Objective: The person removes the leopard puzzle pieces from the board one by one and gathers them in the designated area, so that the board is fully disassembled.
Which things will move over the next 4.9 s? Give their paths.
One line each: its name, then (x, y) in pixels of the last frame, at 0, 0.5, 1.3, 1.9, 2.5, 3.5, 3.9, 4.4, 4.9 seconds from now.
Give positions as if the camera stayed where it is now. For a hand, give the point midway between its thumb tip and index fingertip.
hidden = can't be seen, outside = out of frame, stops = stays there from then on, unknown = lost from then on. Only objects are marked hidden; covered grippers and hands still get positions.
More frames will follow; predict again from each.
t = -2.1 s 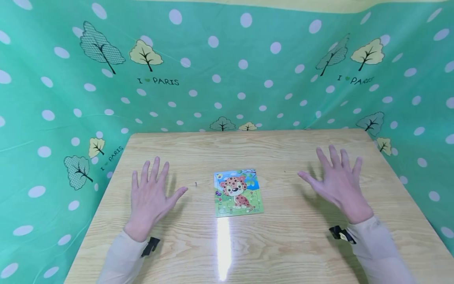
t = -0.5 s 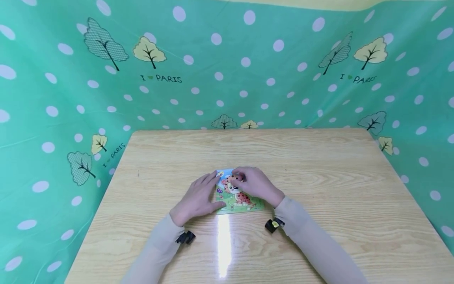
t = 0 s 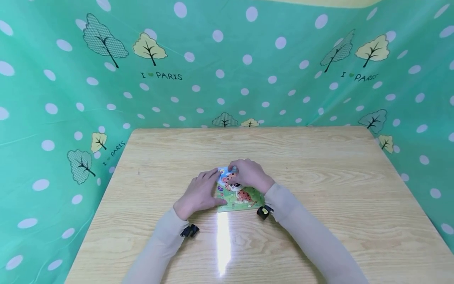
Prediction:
puzzle piece with sun and leopard ear: (224, 174) (224, 174) (226, 175) (227, 174) (229, 173) (248, 169) (258, 168) (272, 165) (286, 163)
right hand: (225, 178) (225, 181) (224, 181) (225, 177) (230, 170) (250, 165) (261, 163) (275, 160) (290, 158)

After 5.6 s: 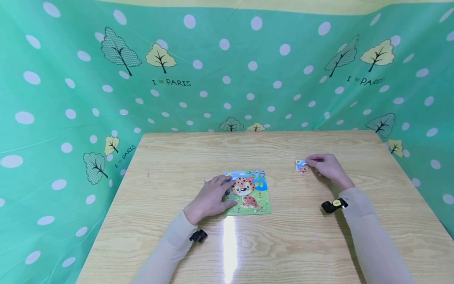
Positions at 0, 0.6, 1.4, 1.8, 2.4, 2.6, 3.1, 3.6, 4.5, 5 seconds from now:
right hand: (306, 161) (302, 160) (273, 166) (259, 169) (240, 176) (238, 179) (238, 182) (239, 181) (243, 175) (245, 177)

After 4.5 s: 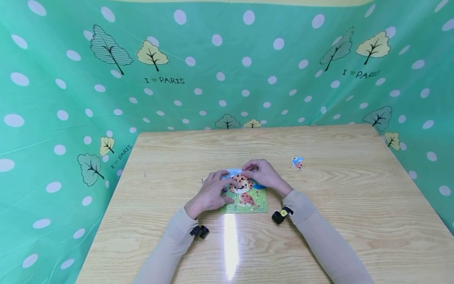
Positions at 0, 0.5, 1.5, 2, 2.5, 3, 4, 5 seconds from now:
puzzle piece with leopard forehead: (240, 174) (241, 174) (252, 170) (259, 169) (262, 169) (270, 164) (294, 160) (311, 163)
right hand: (240, 173) (242, 175) (254, 168) (261, 166) (266, 165) (274, 160) (297, 155) (318, 157)

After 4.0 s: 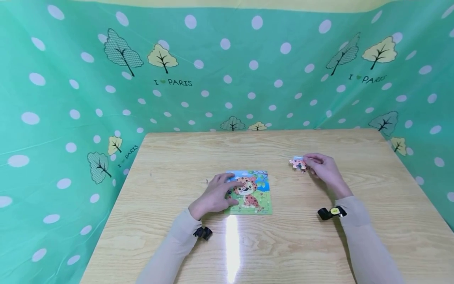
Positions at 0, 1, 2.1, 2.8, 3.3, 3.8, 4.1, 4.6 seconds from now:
puzzle piece with leopard forehead: (299, 163) (316, 166) stops
right hand: (302, 158) (323, 160) (311, 161) (274, 169) (250, 182) stops

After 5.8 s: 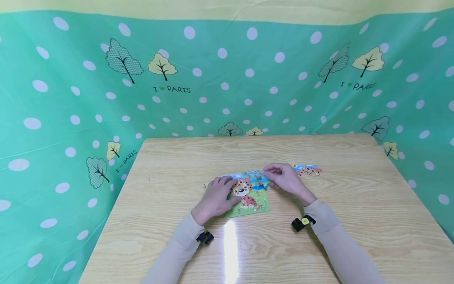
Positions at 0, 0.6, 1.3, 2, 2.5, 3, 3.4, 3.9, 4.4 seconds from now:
puzzle piece with blue sky and leaves: (261, 177) (272, 176) (286, 173) (301, 169) (315, 168) (326, 168) stops
left hand: (236, 190) (226, 198) unknown
right hand: (261, 174) (272, 171) (287, 167) (303, 163) (317, 161) (329, 162) (332, 165) (326, 163) (285, 171)

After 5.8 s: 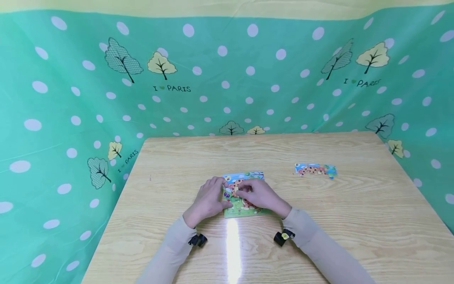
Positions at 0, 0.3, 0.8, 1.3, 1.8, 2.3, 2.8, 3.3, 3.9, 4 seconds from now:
puzzle piece with grass and leopard cheek: (231, 193) (232, 191) (238, 189) (246, 186) (257, 183) (269, 182) (284, 179) (297, 181) (302, 181) (302, 181)
right hand: (234, 196) (234, 193) (239, 189) (247, 185) (258, 180) (272, 179) (289, 175) (301, 176) (307, 180) (306, 179)

